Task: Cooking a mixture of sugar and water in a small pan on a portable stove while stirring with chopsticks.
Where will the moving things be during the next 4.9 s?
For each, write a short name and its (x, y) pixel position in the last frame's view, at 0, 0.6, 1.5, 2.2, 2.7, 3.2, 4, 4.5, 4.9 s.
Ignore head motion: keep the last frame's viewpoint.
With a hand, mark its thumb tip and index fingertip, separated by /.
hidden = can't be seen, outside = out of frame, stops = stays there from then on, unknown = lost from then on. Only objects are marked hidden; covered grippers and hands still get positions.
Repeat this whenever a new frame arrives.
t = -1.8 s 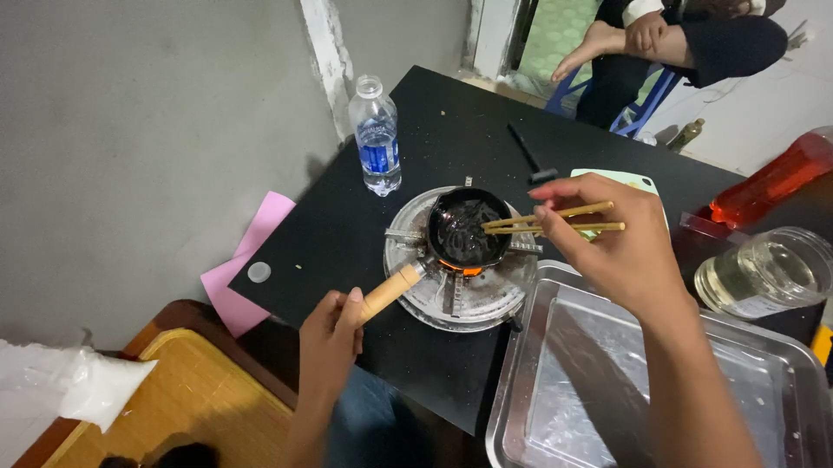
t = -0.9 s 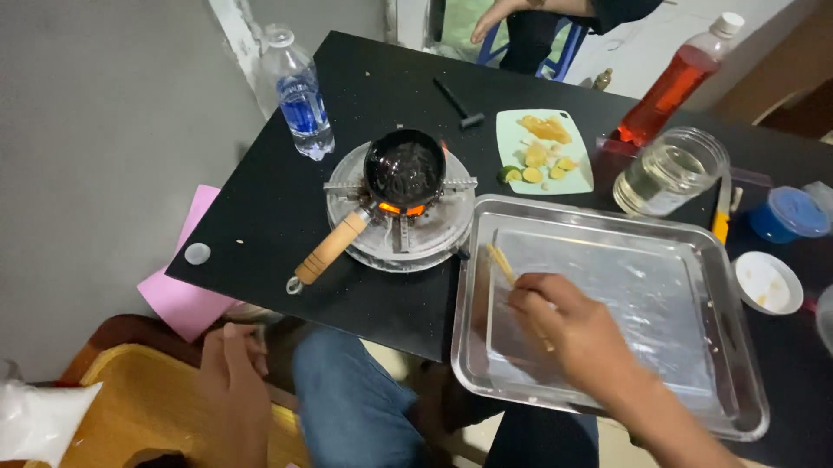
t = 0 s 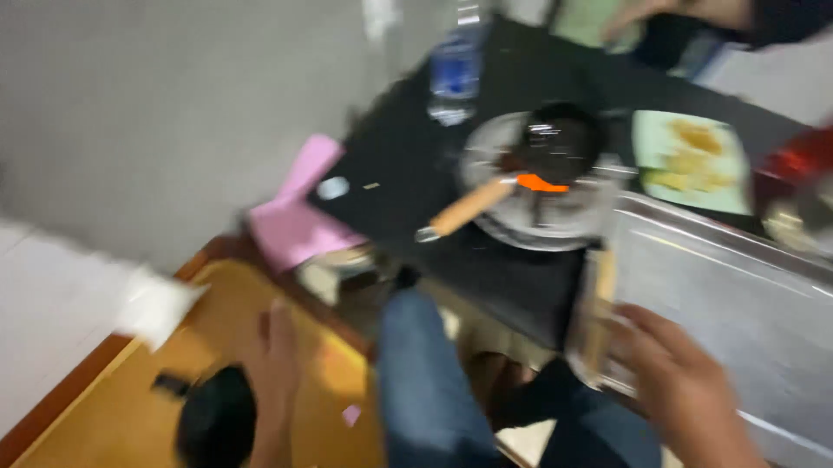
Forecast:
clear plastic bag of sugar: (154, 306) (121, 303) (137, 298) (438, 279) (473, 136) (462, 107) (460, 101) (445, 105) (424, 103)
white plastic spoon: hidden hidden hidden (508, 310) (570, 39) (552, 7) outside outside outside
left hand: (275, 308)/(287, 331) (142, 316)/(120, 307) (163, 330)/(129, 301) (445, 392)/(379, 312) (492, 214)/(415, 174) (479, 159)/(407, 126) (461, 145)/(412, 126) (459, 145)/(399, 122) (438, 148)/(380, 111)
right hand: (638, 358)/(609, 330) (380, 353)/(370, 352) (432, 362)/(408, 335) (471, 344)/(437, 328) outside/(569, 44) outside outside outside outside

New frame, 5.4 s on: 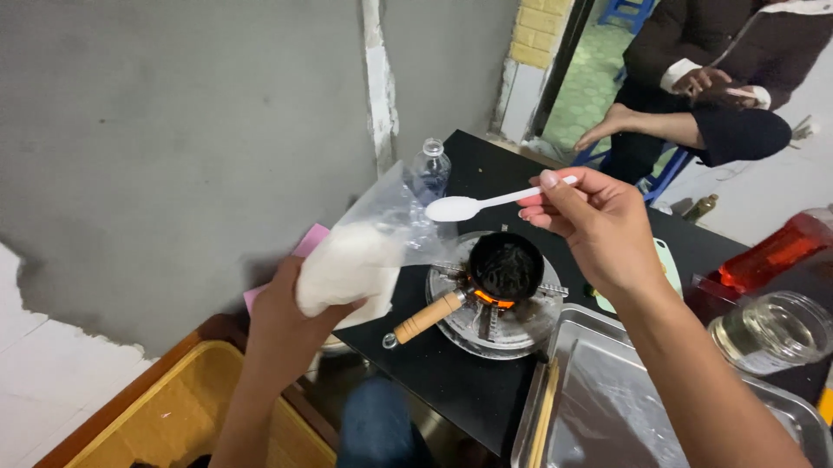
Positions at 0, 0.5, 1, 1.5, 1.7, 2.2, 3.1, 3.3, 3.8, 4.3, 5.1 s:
clear plastic bag of sugar: (363, 256) (334, 258) (336, 257) (345, 252) (355, 255) (384, 269) (384, 259) (375, 253) (330, 262) (325, 261) (386, 277)
white plastic spoon: (498, 200) (565, 244) (561, 247) (549, 258) (567, 220) (430, 235) (471, 216) (504, 207) (564, 244) (569, 244) (498, 209)
left hand: (363, 301)/(326, 265) (338, 307)/(294, 291) (340, 307)/(295, 293) (347, 302)/(302, 294) (352, 307)/(308, 283) (387, 319)/(355, 284) (377, 304)/(343, 264) (365, 291)/(331, 259) (333, 306)/(291, 287) (329, 309)/(285, 292) (380, 327)/(340, 284)
right hand: (545, 179)/(533, 183) (606, 234)/(595, 234) (589, 245)/(584, 242) (573, 269)/(571, 264) (611, 217)/(603, 212) (443, 220)/(431, 230) (516, 189)/(506, 193) (553, 182)/(541, 186) (606, 233)/(596, 236) (602, 238)/(595, 238) (542, 191)/(529, 195)

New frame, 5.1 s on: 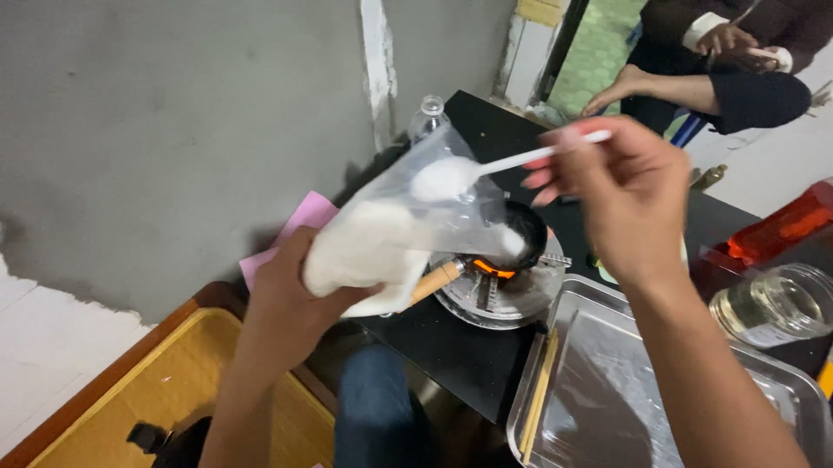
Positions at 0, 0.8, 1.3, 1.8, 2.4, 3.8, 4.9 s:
pair of wooden chopsticks: (539, 395) (539, 395) (539, 395) (539, 395) (564, 398) (616, 392) (684, 403)
clear plastic bag of sugar: (384, 237) (82, 339) (128, 344) (145, 344) (175, 344) stops
clear water bottle with blue label: (429, 130) (429, 130) (429, 130) (429, 130) (429, 130) (436, 144) (430, 189)
left hand: (377, 290)/(335, 246) (127, 354)/(96, 337) (136, 359)/(96, 361) unknown
right hand: (557, 142)/(542, 147) (245, 350)/(234, 337) unknown

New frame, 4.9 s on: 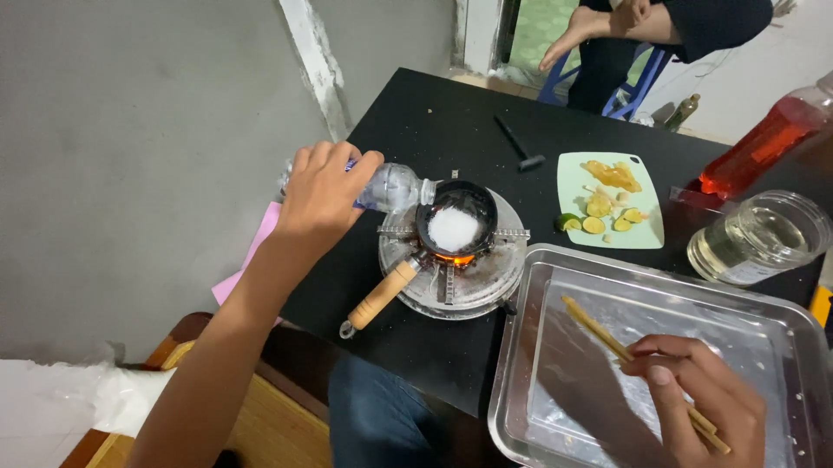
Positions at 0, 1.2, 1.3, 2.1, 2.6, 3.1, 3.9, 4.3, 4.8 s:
pair of wooden chopsticks: (644, 373) (640, 379) (642, 380) (611, 257) (526, 193) (527, 190) (524, 195) (505, 197) (517, 188)
clear water bottle with blue label: (364, 186) (390, 175) (392, 170) (340, 161) stops
left hand: (347, 204)/(373, 167) (386, 201)/(394, 157) (391, 200)/(393, 152) (342, 193)/(305, 167) (362, 298)/(362, 285) (331, 234)/(342, 247) (306, 191)/(342, 210) (307, 195)/(343, 215) (312, 197)/(346, 216)
right hand: (656, 362)/(622, 379) (650, 365)/(618, 385) (651, 364)/(619, 384) (607, 237)/(587, 245) (509, 169)/(506, 188) (514, 156)/(509, 181) (510, 170)/(508, 192) (490, 174)/(488, 195) (499, 175)/(500, 191)

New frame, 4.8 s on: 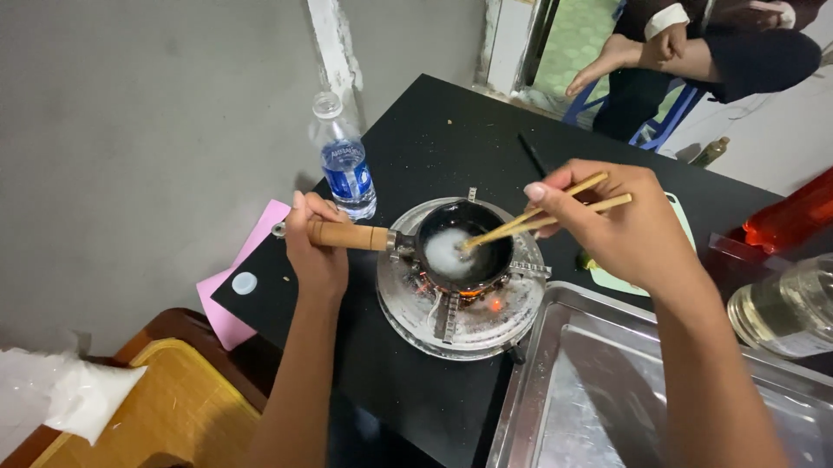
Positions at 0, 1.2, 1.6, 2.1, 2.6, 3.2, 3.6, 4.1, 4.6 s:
pair of wooden chopsticks: (544, 214) (538, 228) (555, 224) (550, 223) (554, 213) (581, 203) (599, 199) (626, 196) (515, 228)
left hand: (299, 199)/(337, 225) (313, 205)/(327, 233) stops
right hand: (527, 197)/(525, 216) (519, 204)/(517, 229) (541, 203)/(538, 220) (532, 202)/(528, 223) (538, 195)/(529, 207) (580, 157)/(565, 189) (600, 150)/(583, 178) (631, 150)/(609, 172) (501, 200)/(495, 221)

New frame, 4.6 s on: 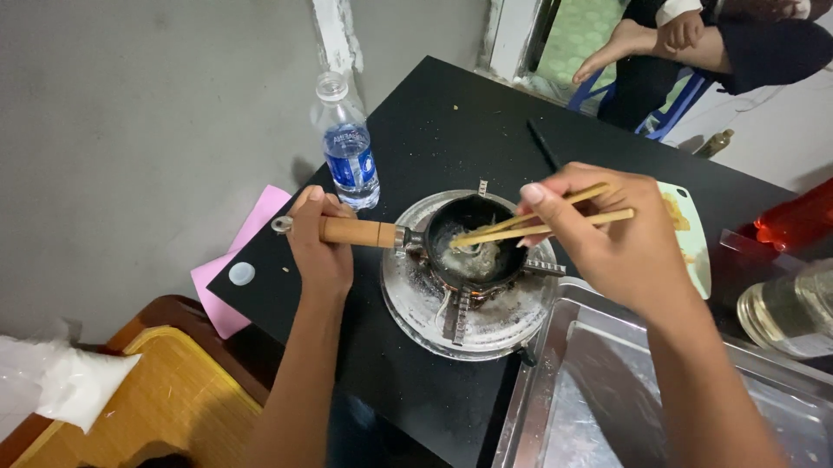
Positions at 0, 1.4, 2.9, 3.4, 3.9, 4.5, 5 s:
pair of wooden chopsticks: (540, 222) (566, 225) (594, 229) (536, 230) (544, 222) (527, 237) (546, 245)
right hand: (527, 193)/(518, 214) (542, 197)/(538, 223) (575, 194)/(560, 219) (517, 213)/(506, 221) (528, 204)/(516, 215) (506, 218)/(499, 230) (522, 223)/(514, 244)

